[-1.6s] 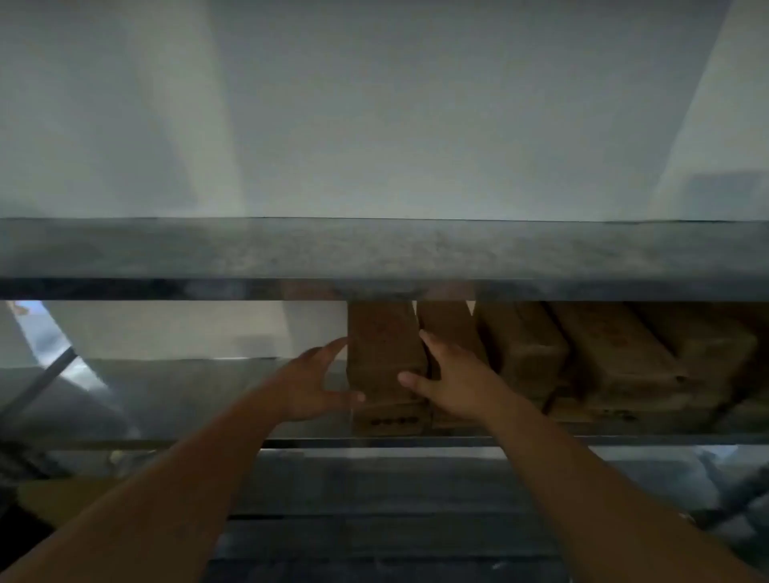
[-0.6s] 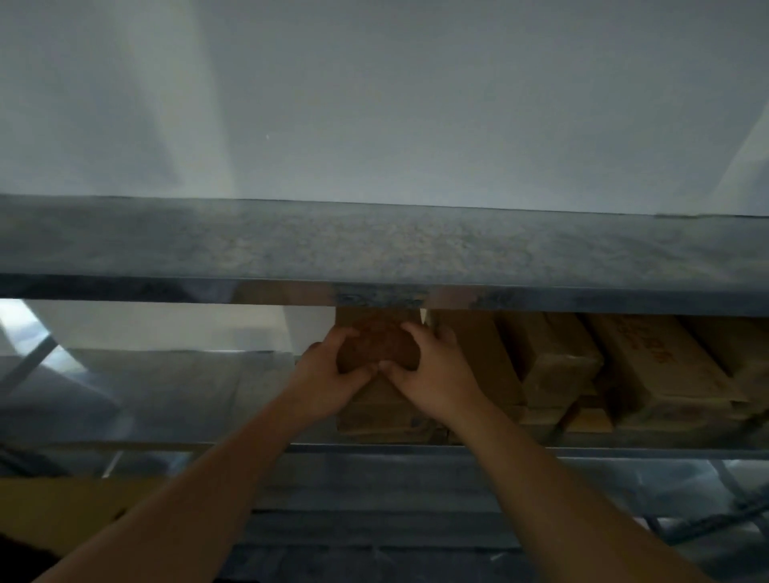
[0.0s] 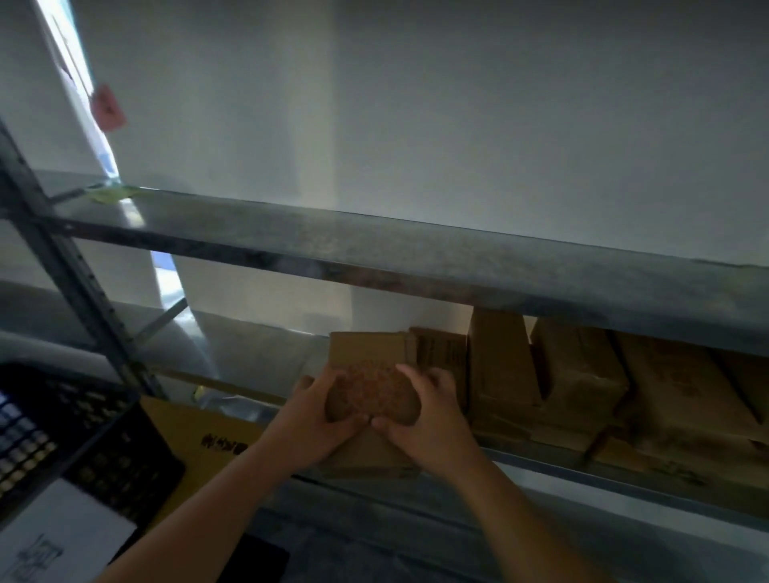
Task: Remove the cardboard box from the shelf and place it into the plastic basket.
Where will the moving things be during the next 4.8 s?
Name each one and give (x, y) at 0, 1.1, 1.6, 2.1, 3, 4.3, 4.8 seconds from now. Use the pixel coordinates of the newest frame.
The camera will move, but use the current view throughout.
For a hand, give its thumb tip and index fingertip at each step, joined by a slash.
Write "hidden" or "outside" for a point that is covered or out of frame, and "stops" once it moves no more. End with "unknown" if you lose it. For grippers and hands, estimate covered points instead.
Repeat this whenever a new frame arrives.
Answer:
small taped cardboard box with yellow label: (373, 403) (153, 500) outside hidden outside outside outside
left hand: (367, 416)/(349, 371) (85, 549)/(65, 503) outside unknown
right hand: (370, 420)/(398, 359) (150, 527)/(162, 443) outside unknown

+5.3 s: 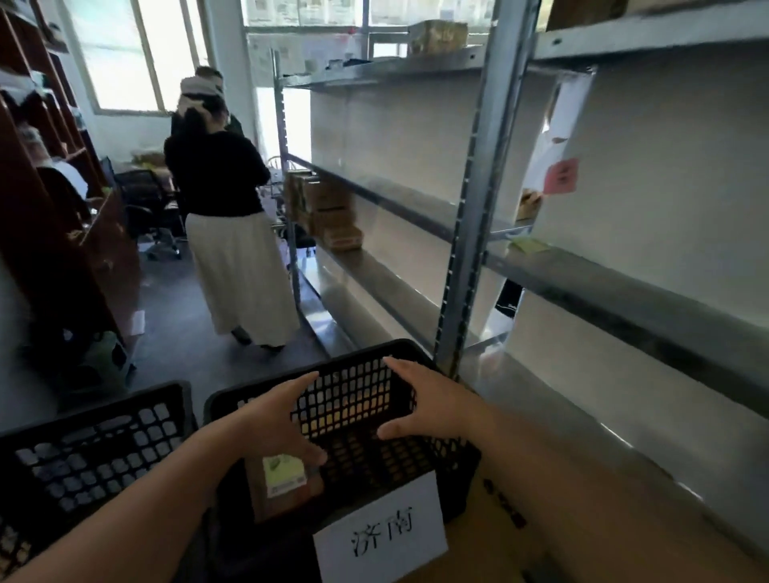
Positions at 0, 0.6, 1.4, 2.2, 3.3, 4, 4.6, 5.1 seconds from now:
printed cardboard box with yellow sticky note: outside outside outside outside outside outside outside (610, 578)
left hand: (326, 462)/(316, 368) (414, 554)/(430, 413) outside outside outside outside outside/(710, 558) (589, 559)/(580, 482)
right hand: (376, 435)/(384, 353) (497, 548)/(530, 435) outside outside outside outside outside (637, 582)/(647, 507)

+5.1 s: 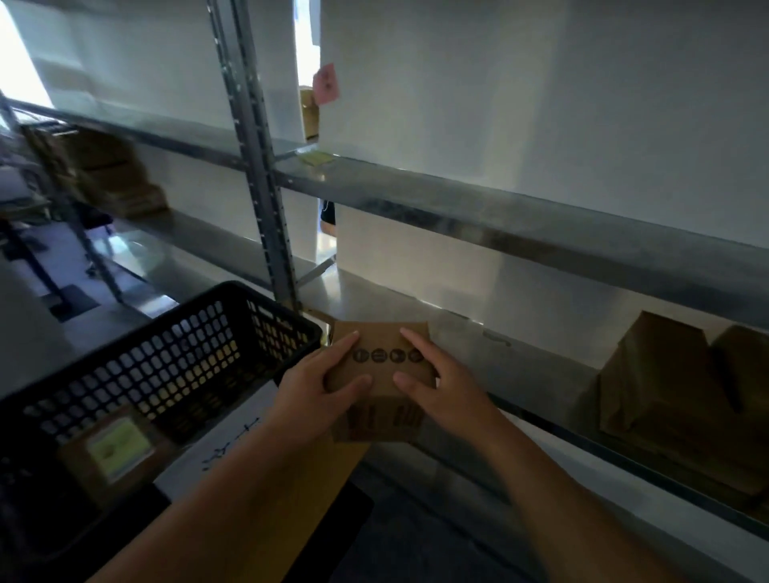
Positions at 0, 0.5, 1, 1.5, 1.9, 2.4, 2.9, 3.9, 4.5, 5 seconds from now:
printed cardboard box with yellow sticky note: (380, 380) (257, 334) (187, 324) (155, 358) (126, 371) outside outside outside outside outside
left hand: (367, 375)/(354, 327) (259, 369)/(210, 275) (160, 334)/(153, 333) (157, 403)/(125, 357) (132, 418)/(97, 375) outside outside outside outside outside
right hand: (393, 373)/(400, 325) (272, 356)/(304, 254) (217, 305)/(219, 293) (194, 364)/(188, 307) (171, 383)/(158, 324) outside outside outside outside outside

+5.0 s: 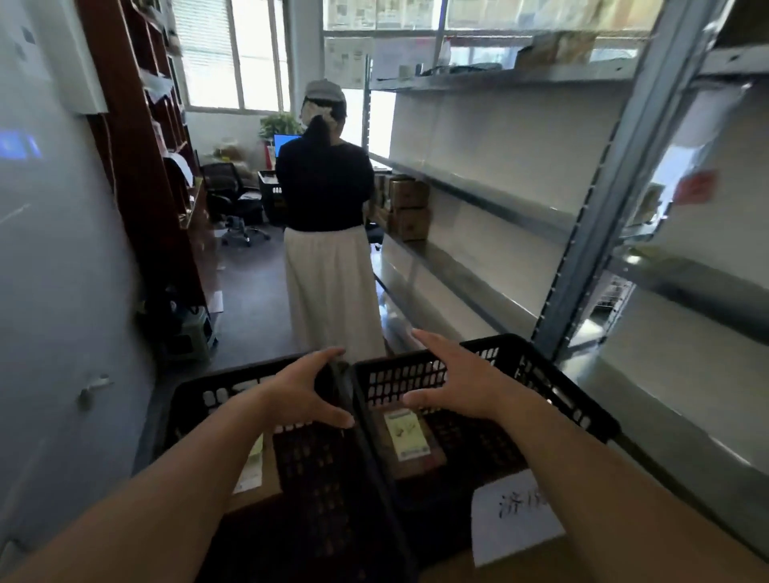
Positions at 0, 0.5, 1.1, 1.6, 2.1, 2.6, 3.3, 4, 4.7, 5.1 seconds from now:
left hand: (352, 420)/(345, 346) (655, 473)/(641, 374) outside outside outside outside outside outside outside outside
right hand: (401, 400)/(411, 325) (756, 488)/outside outside outside outside outside outside outside outside outside

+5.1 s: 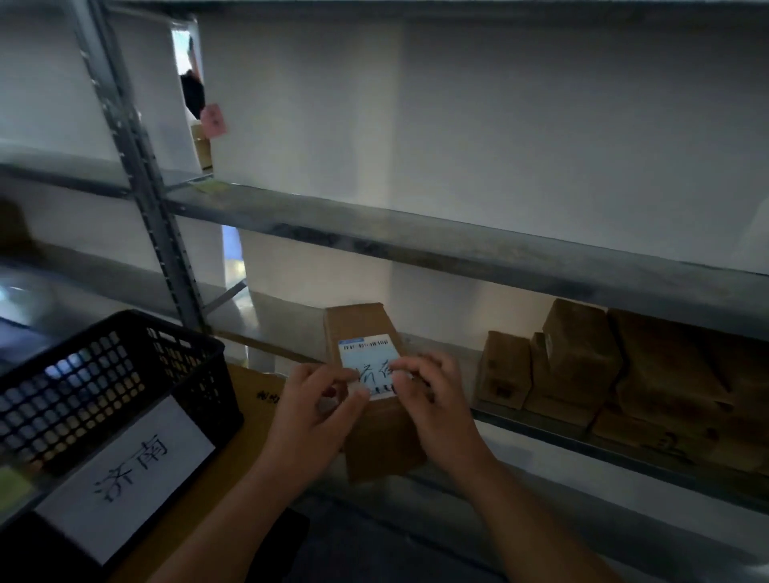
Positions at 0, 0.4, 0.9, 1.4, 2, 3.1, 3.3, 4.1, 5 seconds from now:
long cardboard box with blue label: (374, 388) (233, 396) outside outside (19, 390) (91, 439) (101, 437) (101, 437) hidden
left hand: (362, 395)/(361, 379) (242, 437)/(227, 419) outside outside (44, 412)/(13, 402) (102, 466)/(61, 433) (84, 460)/(33, 429) (80, 382)/(36, 325) (231, 377)/(243, 300)
right hand: (392, 376)/(390, 363) (255, 417)/(255, 372) outside outside (60, 405)/(35, 378) (130, 447)/(80, 414) (120, 435)/(70, 396) (108, 359)/(75, 304) (258, 364)/(277, 294)

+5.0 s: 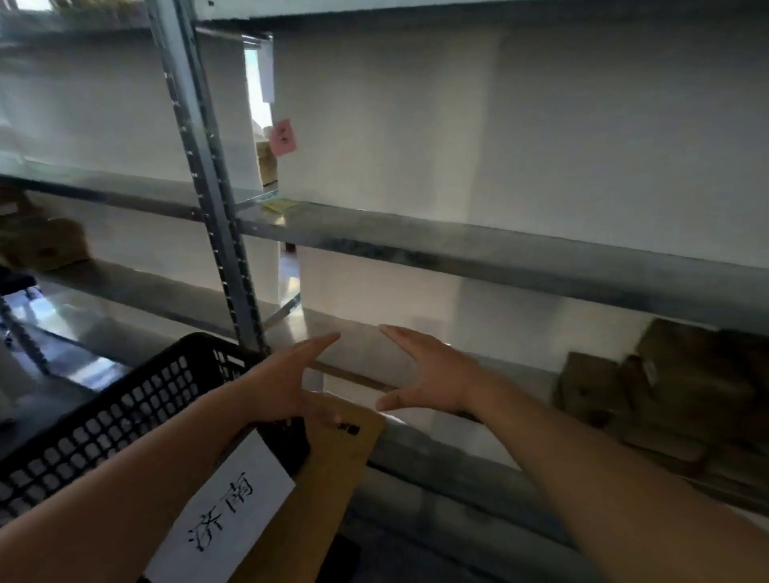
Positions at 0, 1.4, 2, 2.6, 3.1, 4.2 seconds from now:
small cardboard box with blue note: (592, 388) (630, 372) (595, 380) (587, 388) (604, 377) (607, 365)
left hand: (343, 419)/(340, 329) (603, 412)/(587, 374) (565, 394)/(558, 389) (571, 413)/(565, 378) (576, 385)/(554, 345) (560, 379)/(548, 371)
right hand: (372, 404)/(377, 322) (605, 411)/(610, 382) (583, 394)/(586, 381) (569, 406)/(578, 376) (589, 378)/(593, 352) (571, 376)/(573, 350)

